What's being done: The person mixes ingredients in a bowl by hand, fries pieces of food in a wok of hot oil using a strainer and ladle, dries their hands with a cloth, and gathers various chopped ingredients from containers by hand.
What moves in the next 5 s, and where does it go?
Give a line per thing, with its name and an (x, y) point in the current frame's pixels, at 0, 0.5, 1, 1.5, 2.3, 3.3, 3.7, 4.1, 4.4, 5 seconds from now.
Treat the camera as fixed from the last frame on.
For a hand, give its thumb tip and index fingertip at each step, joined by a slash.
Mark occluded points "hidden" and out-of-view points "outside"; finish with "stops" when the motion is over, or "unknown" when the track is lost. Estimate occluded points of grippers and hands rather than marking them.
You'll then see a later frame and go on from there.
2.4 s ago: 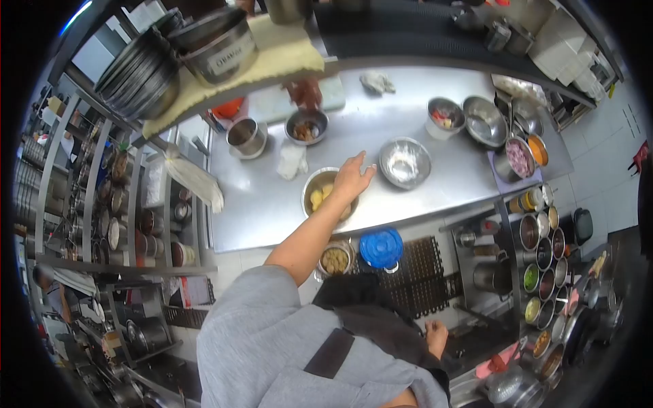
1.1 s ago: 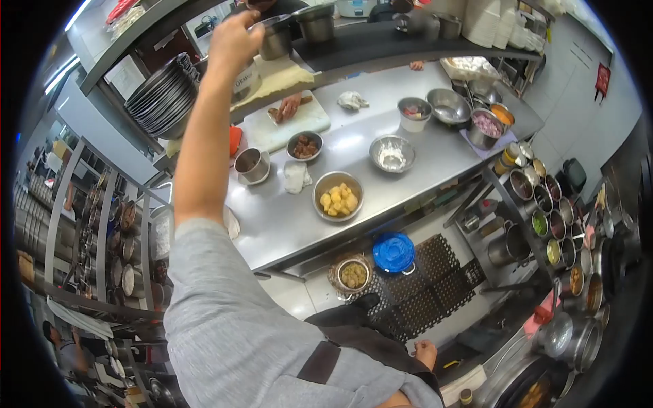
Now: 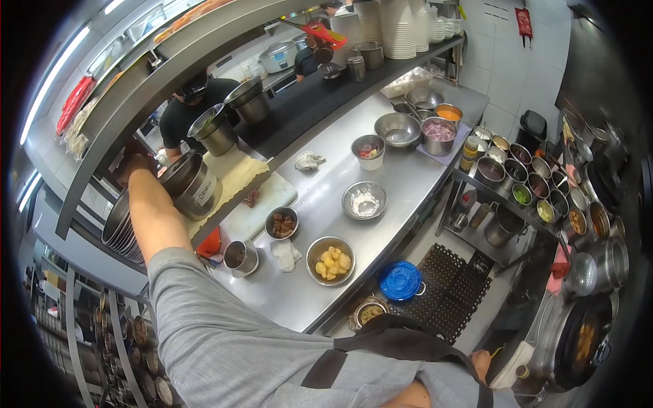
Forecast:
small steel bowl: hidden (184, 112) (511, 378) hidden hidden hidden hidden hidden hidden hidden
left hand: (142, 150)/(134, 155) (170, 99)/(165, 97) (503, 372)/(508, 379) unknown
right hand: (475, 351)/(475, 353) (464, 342)/(466, 347) outside/(456, 405) outside unknown

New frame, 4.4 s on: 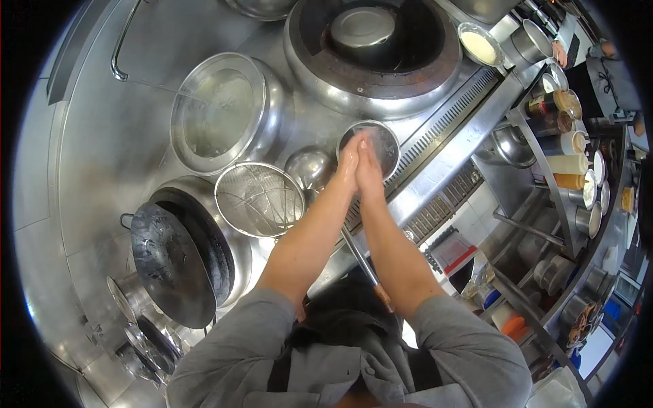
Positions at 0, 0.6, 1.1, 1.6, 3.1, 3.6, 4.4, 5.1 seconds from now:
small steel bowl: (368, 152) (368, 152) (368, 152) (368, 152) (368, 152) (368, 152) (296, 125) (226, 107)
left hand: (366, 137)/(371, 135) (360, 148)/(365, 141) (356, 141)/(369, 142) (357, 145)/(359, 147) (364, 160)/(367, 159) (347, 146)/(363, 141) (274, 128)/(272, 98) (219, 126)/(219, 118)
right hand: (357, 148)/(358, 137) (362, 137)/(365, 138) (357, 157)/(359, 139) (368, 146)/(367, 140) (357, 137)/(360, 141) (351, 143)/(348, 133) (337, 136)/(342, 123) (363, 145)/(366, 142)

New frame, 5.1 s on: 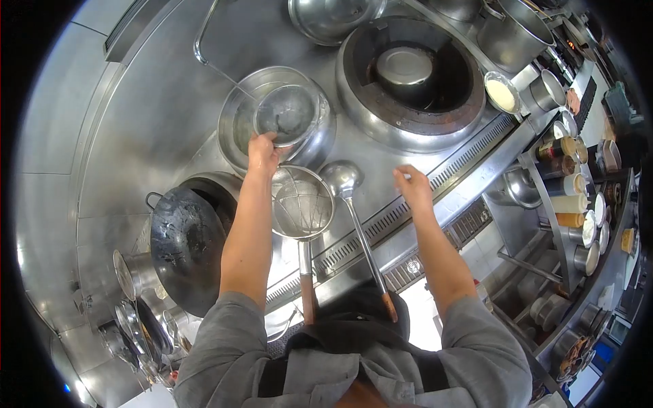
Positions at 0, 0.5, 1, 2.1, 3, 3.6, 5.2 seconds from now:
small steel bowl: (286, 115) (341, 133) (394, 155) (389, 176) stops
steel swivel faucet spout: (205, 24) (205, 24) (205, 24) (208, 7) (168, 41) (168, 41) hidden
left hand: (275, 131)/(275, 124) (327, 146)/(319, 133) (361, 147)/(385, 148) (241, 25)/(235, 27) (268, 290)/(286, 278) (270, 395)/(269, 393) (401, 398)/(408, 391)
right hand: (396, 170)/(399, 169) (387, 137)/(388, 142) (417, 151)/(425, 153) (423, 197)/(422, 199) (263, 283)/(253, 265) (274, 369)/(270, 363) outside

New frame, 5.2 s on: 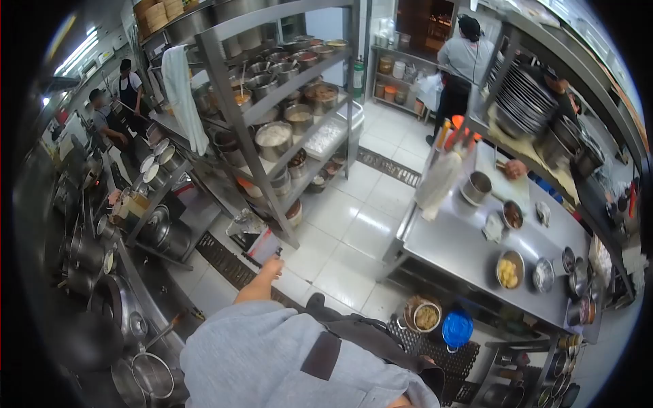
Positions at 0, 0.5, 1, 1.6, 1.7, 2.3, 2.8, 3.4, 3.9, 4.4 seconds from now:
pale cloth towel: (184, 99) (183, 85) (210, 95) (206, 97) (207, 93) (198, 107) stops
left hand: (283, 259)/(278, 256) (194, 117)/(178, 113) (224, 123)/(230, 112) (244, 124)/(244, 113) (236, 109)/(241, 102) (214, 208)/(218, 208) (295, 193)/(293, 199) (321, 174)/(318, 178) (361, 129)/(359, 131) (352, 134)/(352, 137)
right hand: (418, 356)/(420, 356) (369, 279)/(372, 278) (232, 126)/(240, 104) (247, 112)/(251, 105) (248, 117)/(251, 111) (357, 216)/(360, 217) (376, 167)/(377, 168) (397, 164)/(396, 165) (417, 136)/(417, 138) (419, 133)/(420, 135)

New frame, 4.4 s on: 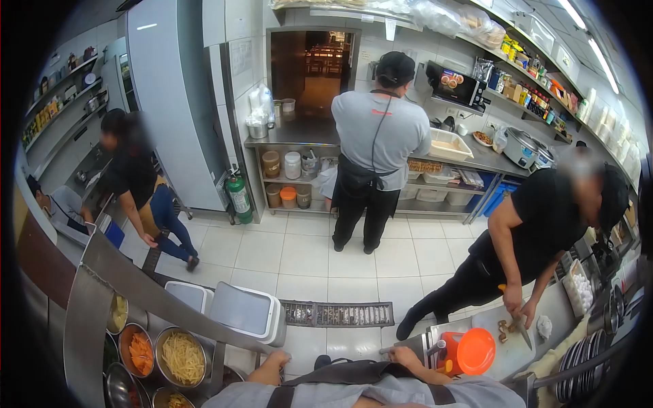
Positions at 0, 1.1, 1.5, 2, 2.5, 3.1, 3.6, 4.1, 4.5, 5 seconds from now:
left hand: (283, 361)/(284, 362) outside outside outside outside outside outside outside unknown
right hand: (390, 353)/(390, 351) outside outside outside unknown

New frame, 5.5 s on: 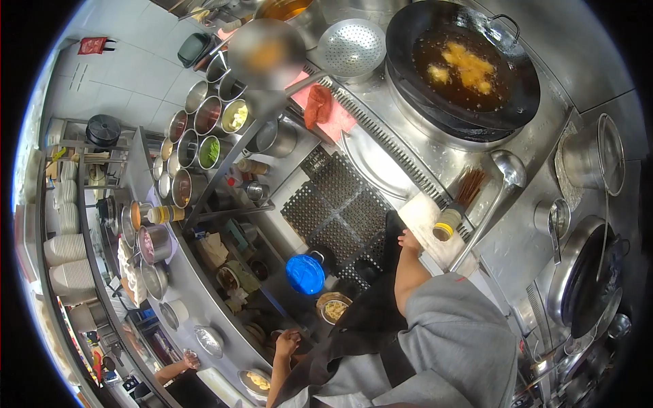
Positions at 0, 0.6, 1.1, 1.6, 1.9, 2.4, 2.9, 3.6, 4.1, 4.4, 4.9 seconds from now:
long-handled fine mesh strainer: (610, 155) (610, 155) (610, 155) (610, 155) (610, 155) (610, 155) (606, 140) hidden (567, 88) (557, 77) (545, 76)
left hand: (296, 334)/(297, 330) (293, 301)/(293, 296) (277, 296)/(278, 293) (257, 280)/(258, 275) (258, 270)/(261, 268) (281, 249)/(285, 243) (303, 275)/(302, 275) (291, 270)/(292, 266) (293, 296)/(298, 293) (283, 286)/(286, 281) (271, 281)/(273, 283)
right hand: (409, 222)/(405, 227) (387, 237)/(394, 234) (400, 229)/(401, 229) (411, 223)/(411, 222) (387, 267)/(392, 264) (604, 293)/(611, 285) (591, 201)/(603, 198) (582, 203)/(583, 194) (525, 222)/(527, 213) (525, 204)/(531, 193) (518, 200)/(521, 185)

